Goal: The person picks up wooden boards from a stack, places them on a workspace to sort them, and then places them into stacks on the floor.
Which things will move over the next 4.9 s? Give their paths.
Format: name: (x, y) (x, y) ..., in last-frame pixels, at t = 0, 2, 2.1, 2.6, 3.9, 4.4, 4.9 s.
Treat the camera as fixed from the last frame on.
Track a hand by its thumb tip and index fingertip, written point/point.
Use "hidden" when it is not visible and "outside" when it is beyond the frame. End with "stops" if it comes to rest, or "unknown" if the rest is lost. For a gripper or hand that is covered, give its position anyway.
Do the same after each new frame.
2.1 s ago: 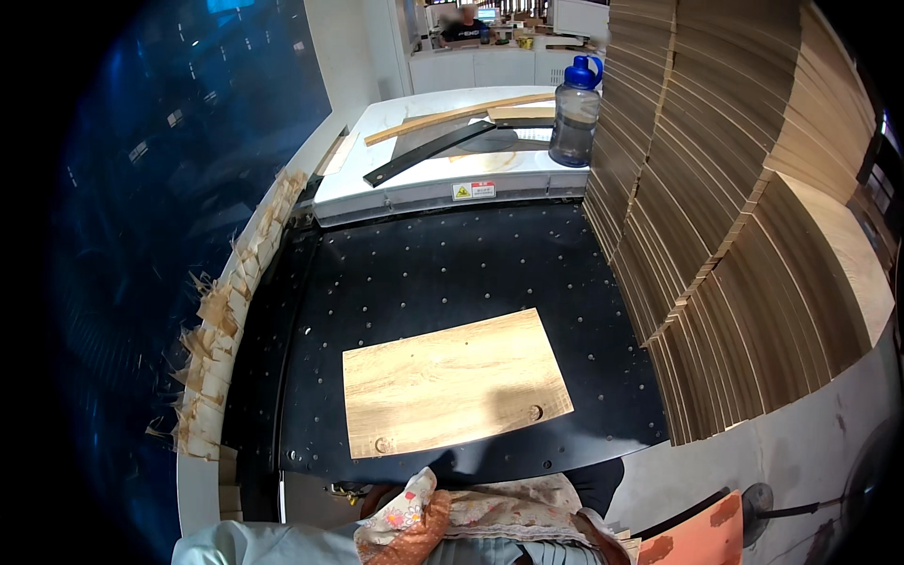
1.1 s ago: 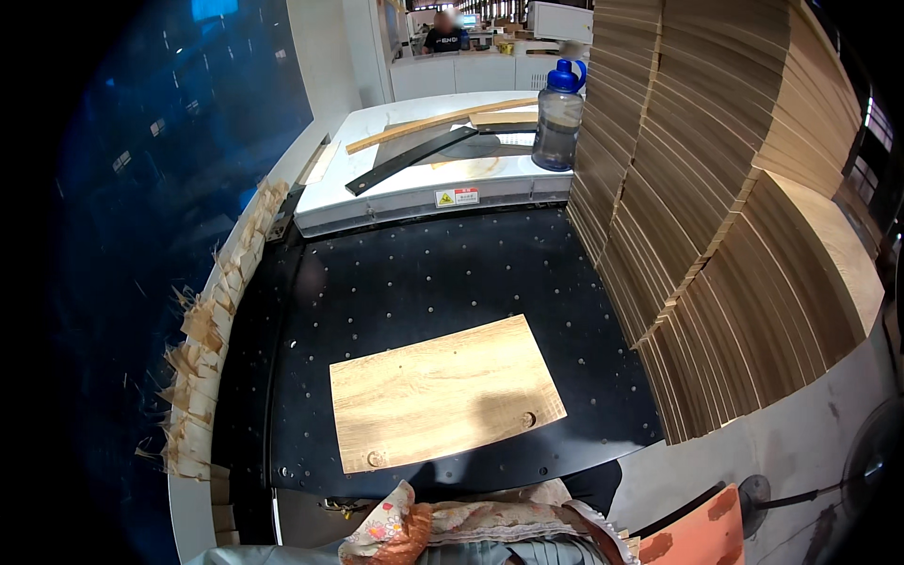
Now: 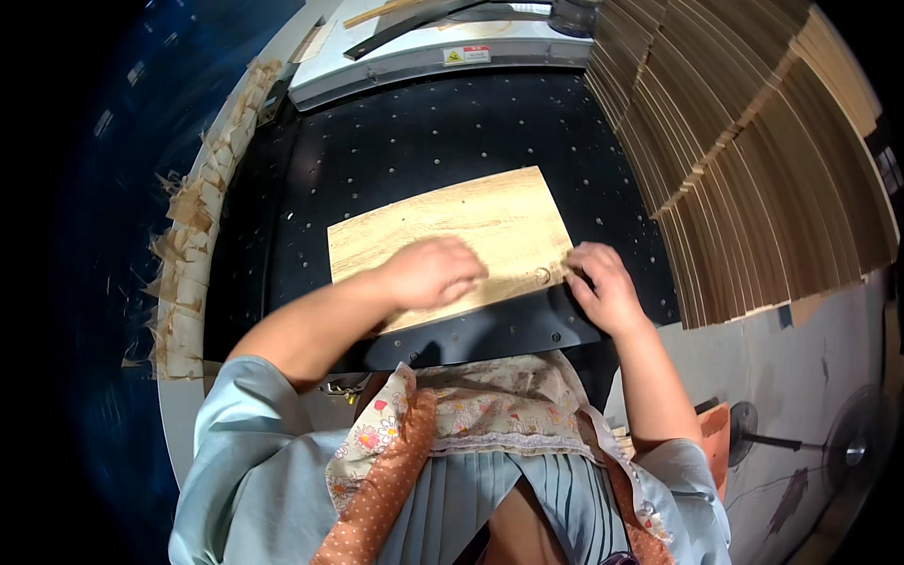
left hand: (471, 283)/(481, 274) (482, 308)/(490, 262) (475, 308)/(484, 262) (459, 303)/(468, 259) (481, 303)/(490, 260) stops
right hand: (572, 277)/(573, 261) (586, 280)/(596, 257) (578, 279)/(588, 254) (563, 275)/(575, 246) (581, 280)/(588, 260) (582, 276)/(588, 259) (590, 279)/(593, 264)

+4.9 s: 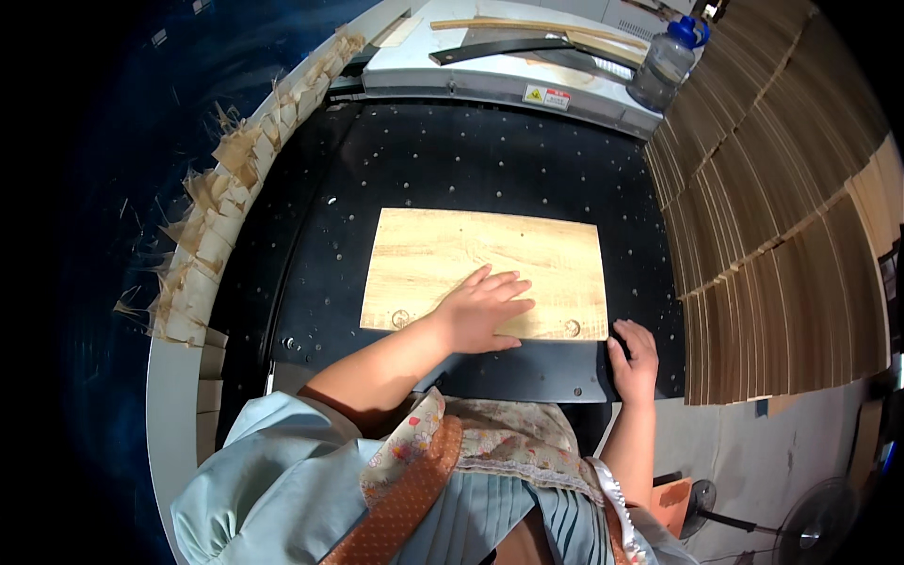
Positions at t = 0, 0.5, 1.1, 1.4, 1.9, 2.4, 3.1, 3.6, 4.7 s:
wooden board with drilled holes: (487, 273) (488, 267) (488, 268) (488, 268) (486, 268) (483, 268) (491, 351) stops
wooden board with drilled holes: hidden hidden hidden hidden hidden hidden (435, 127) (435, 127) (525, 152)

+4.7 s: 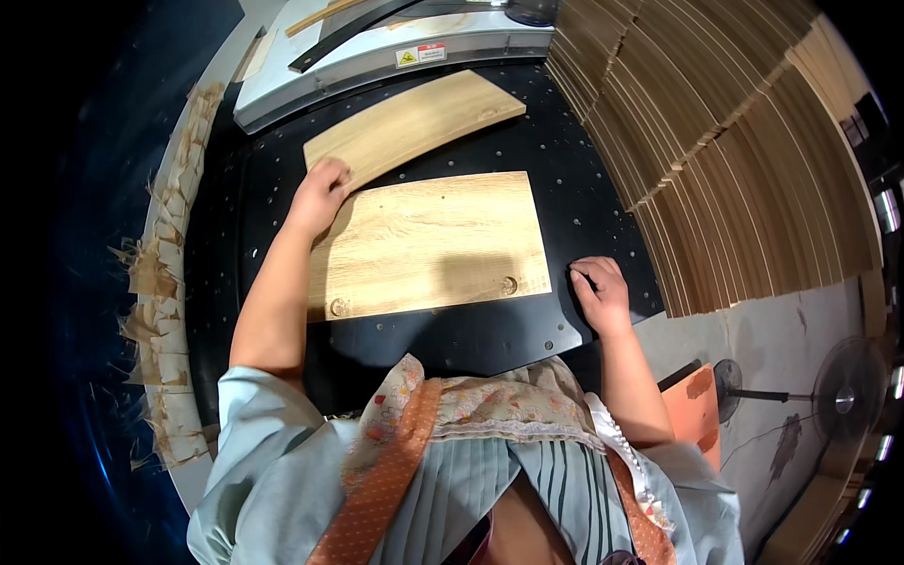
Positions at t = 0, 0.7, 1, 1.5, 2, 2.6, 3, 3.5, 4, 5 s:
wooden board with drilled holes: (412, 124) (436, 238) (437, 239) (440, 249) (433, 260) (425, 287) stops
plain wooden board: hidden (849, 159) (857, 181) (855, 196) (875, 259) (454, 159) (444, 192) (445, 194) (444, 191) (415, 175)
left hand: (345, 191)/(345, 184) (361, 238)/(346, 198) (384, 233)/(370, 203) (388, 228)/(366, 207) (393, 224)/(376, 192) (362, 326)/(365, 257) (331, 320)/(332, 259) (277, 242)/(297, 212) (292, 262)/(292, 240) (263, 276)/(270, 239)
right hand: (577, 275)/(578, 269) (860, 238)/(881, 236) (878, 269)/(890, 256) (884, 276)/(873, 260) (848, 372)/(857, 326) (520, 256)/(514, 187) (515, 261)/(502, 203) (526, 218)/(504, 196) (496, 223)/(484, 202) (491, 233)/(461, 202)

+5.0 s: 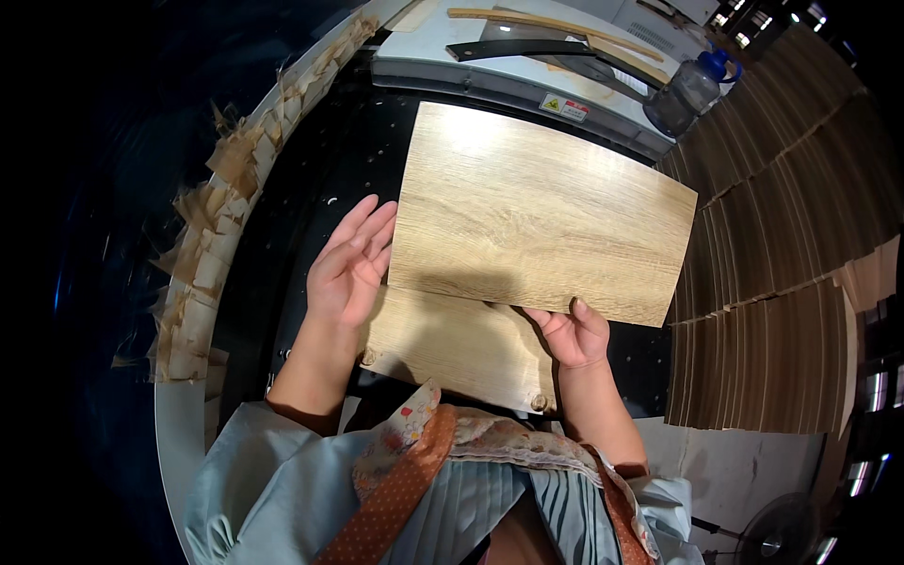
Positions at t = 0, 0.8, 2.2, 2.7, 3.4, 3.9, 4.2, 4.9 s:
plain wooden board: (537, 219) (497, 204) (472, 168) (421, 124) (407, 120) stops
left hand: (359, 234)/(375, 200) (448, 221)/(475, 204) (503, 218)/(520, 195) (476, 172)/(462, 138) (459, 162)/(443, 129) (456, 163)/(439, 128) unknown
right hand: (580, 300)/(559, 260) (508, 221)/(487, 220) (620, 396)/(629, 385) stops

